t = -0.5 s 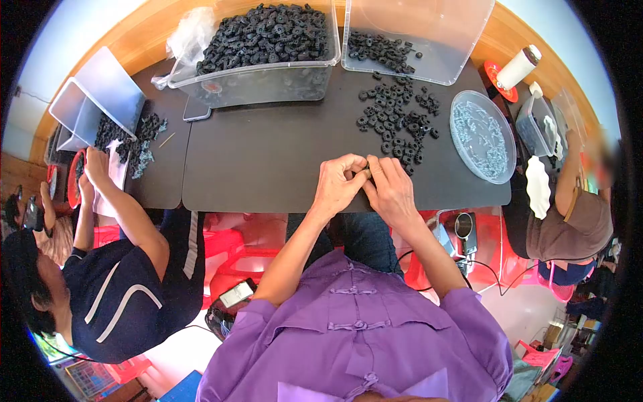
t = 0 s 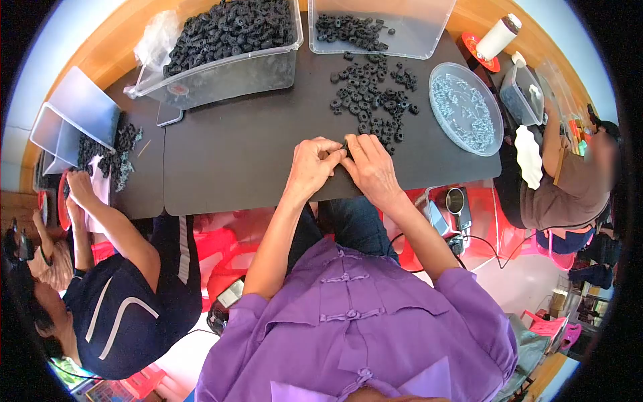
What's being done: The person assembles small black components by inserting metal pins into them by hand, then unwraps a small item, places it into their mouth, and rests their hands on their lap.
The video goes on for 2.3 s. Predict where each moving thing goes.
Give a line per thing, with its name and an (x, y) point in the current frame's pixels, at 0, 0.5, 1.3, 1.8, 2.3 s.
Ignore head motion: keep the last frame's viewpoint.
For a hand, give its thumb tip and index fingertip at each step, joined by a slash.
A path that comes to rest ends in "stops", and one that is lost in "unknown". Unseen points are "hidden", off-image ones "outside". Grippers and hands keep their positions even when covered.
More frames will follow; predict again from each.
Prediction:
left hand: (343, 153)/(341, 150) (342, 152)/(342, 149) (184, 20)/(173, 11) (269, 164)/(262, 152) (249, 225)/(262, 219)
right hand: (345, 158)/(350, 137) (345, 161)/(350, 139) (352, 155)/(355, 134) (349, 159)/(350, 149) (342, 166)/(341, 157)

